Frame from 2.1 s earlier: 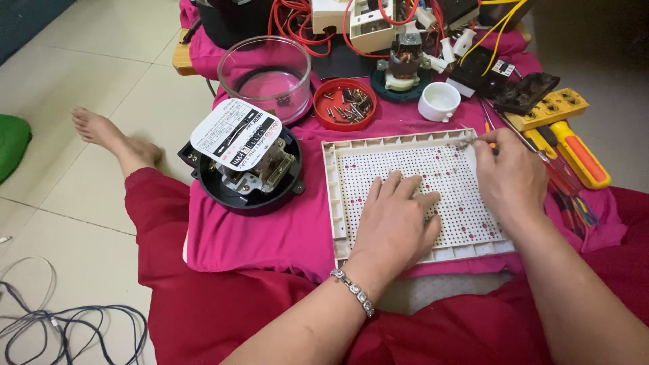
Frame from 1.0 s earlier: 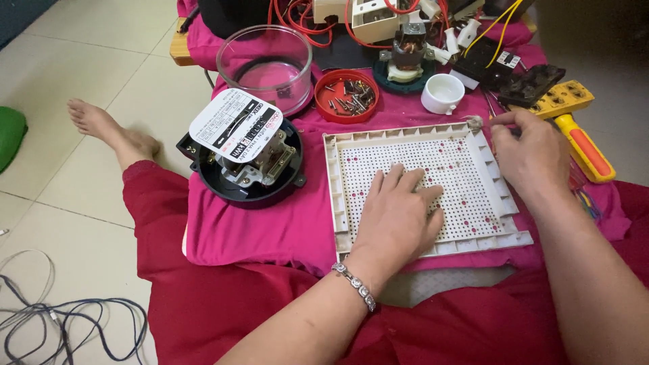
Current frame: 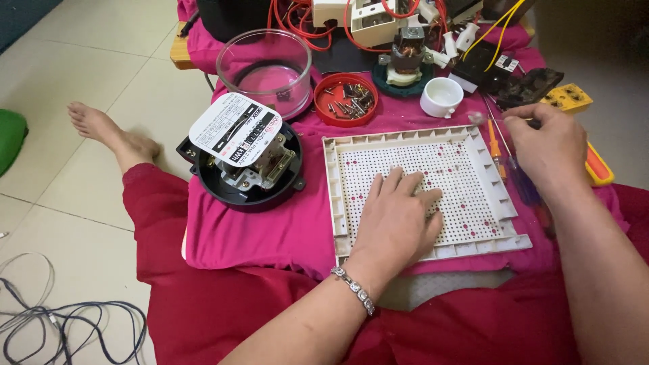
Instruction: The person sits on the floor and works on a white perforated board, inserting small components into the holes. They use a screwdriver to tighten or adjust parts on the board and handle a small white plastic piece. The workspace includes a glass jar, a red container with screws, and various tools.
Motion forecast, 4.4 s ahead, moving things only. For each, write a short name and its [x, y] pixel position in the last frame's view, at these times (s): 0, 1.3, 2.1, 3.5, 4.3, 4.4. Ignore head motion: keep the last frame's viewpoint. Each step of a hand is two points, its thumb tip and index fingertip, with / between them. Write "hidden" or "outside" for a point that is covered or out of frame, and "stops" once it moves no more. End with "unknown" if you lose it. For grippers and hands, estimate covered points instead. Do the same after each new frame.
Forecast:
small black-handled screwdriver: [523, 121] [508, 125] [503, 131] [499, 122] [497, 128] [495, 128]
right hand: [516, 124]/[509, 121] [512, 130]/[510, 133] [495, 140]/[503, 132] [499, 129]/[497, 131] [486, 130]/[491, 134] [485, 132]/[490, 132]

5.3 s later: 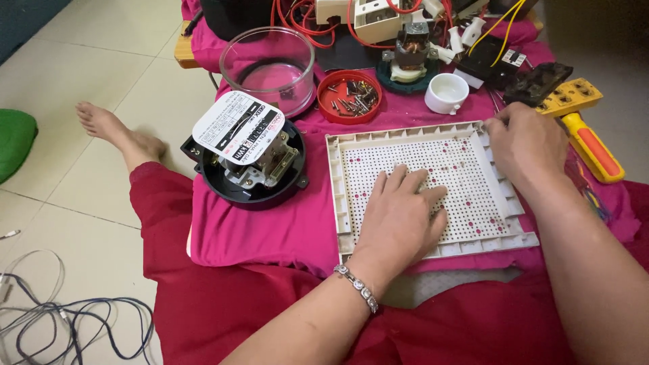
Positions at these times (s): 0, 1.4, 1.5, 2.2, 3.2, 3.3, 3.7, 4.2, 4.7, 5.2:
white perforated plastic board: [422, 191] [422, 191] [422, 191] [422, 192] [435, 186] [437, 178] [427, 92] [473, 85] [478, 121] [485, 108]
small black-handled screwdriver: [501, 121] [504, 125] [495, 125] [492, 121] [547, 156] [551, 157] [516, 188] [421, 222] [431, 212] [431, 209]
small crumpled grey rag: hidden [407, 189] [405, 189] [366, 186] [388, 131] [400, 123] [406, 122] [394, 142] [369, 148] [337, 146]
left hand: [443, 213]/[439, 191] [391, 203]/[383, 170] [399, 199]/[386, 168] [371, 188]/[366, 179] [395, 133]/[389, 129] [407, 123]/[403, 114] [408, 131]/[405, 117] [390, 154]/[388, 141] [376, 155]/[369, 147] [345, 155]/[339, 132]
right hand: [492, 122]/[500, 126] [488, 125]/[498, 128] [480, 126]/[492, 127] [484, 127]/[486, 118] [531, 141]/[532, 150] [542, 138]/[539, 144] [511, 167]/[503, 165] [413, 183]/[422, 188] [420, 173]/[419, 193] [426, 176]/[427, 189]

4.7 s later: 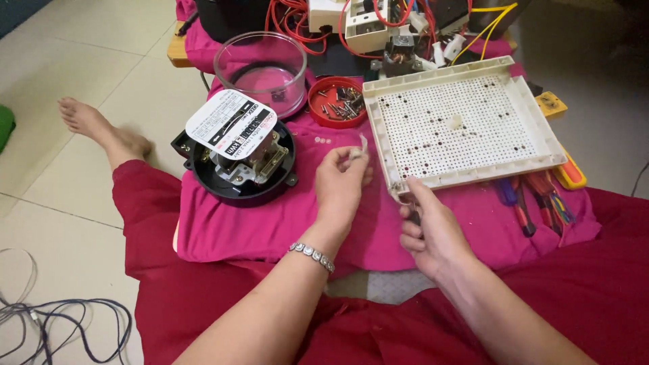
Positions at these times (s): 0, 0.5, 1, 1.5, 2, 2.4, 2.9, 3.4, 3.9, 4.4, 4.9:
white perforated plastic board: [458, 127] [465, 115] [439, 94] [418, 103] [419, 105] [421, 103] [425, 102] [424, 103] [422, 103] [430, 106] [432, 107]
small black-handled screwdriver: [415, 214] [415, 211] [407, 202] [416, 199] [404, 202] [402, 195] [402, 197] [409, 199] [394, 193] [394, 195] [405, 198]
small crumpled grey rag: [358, 152] [327, 148] [325, 160] stops
left hand: [365, 159]/[358, 151] [334, 157]/[329, 135] [373, 161]/[377, 151] [357, 150]/[362, 143] [360, 152]/[365, 143] stops
right hand: [406, 177]/[404, 196] [411, 180]/[412, 192] [397, 176]/[393, 187] [419, 212]/[414, 186] [393, 203]/[385, 191] [391, 197]/[386, 186] [385, 198]/[383, 194] [394, 196]/[395, 190] [387, 195]/[387, 192] [383, 197]/[386, 197] [391, 197]/[392, 194]

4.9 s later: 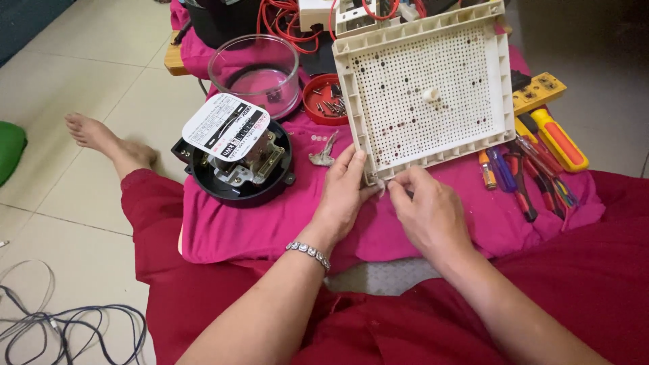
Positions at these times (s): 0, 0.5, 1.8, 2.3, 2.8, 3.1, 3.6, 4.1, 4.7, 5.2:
small black-handled screwdriver: [406, 189] [395, 188] [399, 184] [398, 182] [382, 182] [400, 178] [417, 169] [393, 179] [427, 173] [427, 174]
right hand: [392, 188]/[393, 186] [385, 188]/[387, 185] [383, 186]/[384, 183] [386, 187]/[387, 188] [385, 180]/[386, 187] [385, 181]/[382, 181] [415, 174]/[404, 157] [380, 185]/[378, 177] [411, 176]/[411, 172] [409, 176]/[413, 173]

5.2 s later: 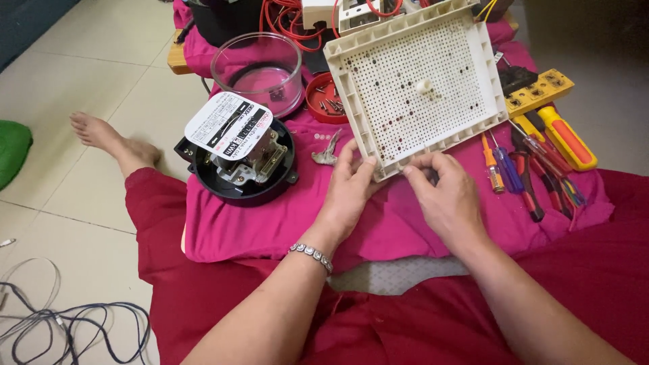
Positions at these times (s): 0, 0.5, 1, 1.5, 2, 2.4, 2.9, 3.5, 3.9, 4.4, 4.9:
white perforated plastic board: [418, 89] [421, 85] [414, 92] [417, 87] [416, 87] [424, 90] [428, 92] [418, 89] [431, 94] [432, 91] [424, 89]
small black-handled screwdriver: [427, 173] [415, 174] [424, 183] [415, 182] [422, 185] [411, 185] [409, 192] [419, 183] [418, 179] [430, 180] [428, 177]
left hand: [370, 159]/[362, 136] [381, 172]/[366, 135] stops
right hand: [409, 176]/[413, 173] [400, 176]/[404, 176] [421, 190]/[415, 177] [407, 186]/[404, 180] [414, 185]/[411, 179] [405, 189]/[398, 184] [403, 195]/[397, 189] [409, 183]/[404, 177] [414, 181]/[408, 182] [420, 184]/[416, 181] [416, 177]/[412, 172]

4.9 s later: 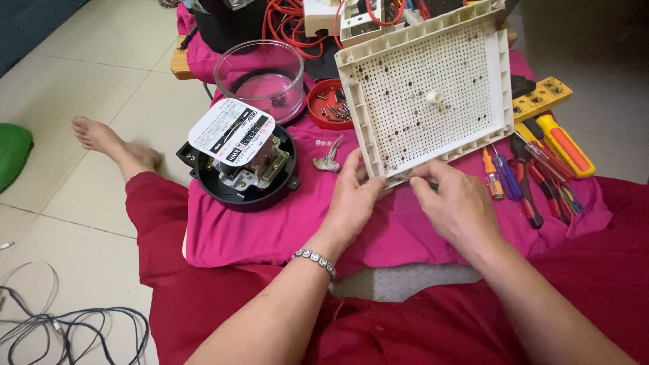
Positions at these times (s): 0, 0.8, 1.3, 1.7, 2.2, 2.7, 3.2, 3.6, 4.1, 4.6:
small black-handled screwdriver: [430, 184] [421, 188] [425, 192] [424, 190] [413, 205] [416, 193] [414, 197] [417, 199] [413, 186] [419, 184]
right hand: [418, 184]/[414, 179] [407, 189]/[404, 180] [414, 194]/[410, 186] [415, 193]/[410, 183] [402, 209]/[399, 200] [406, 193]/[404, 185] [403, 200]/[402, 194] [409, 201]/[405, 195] [402, 188]/[399, 181] [413, 189]/[411, 188]

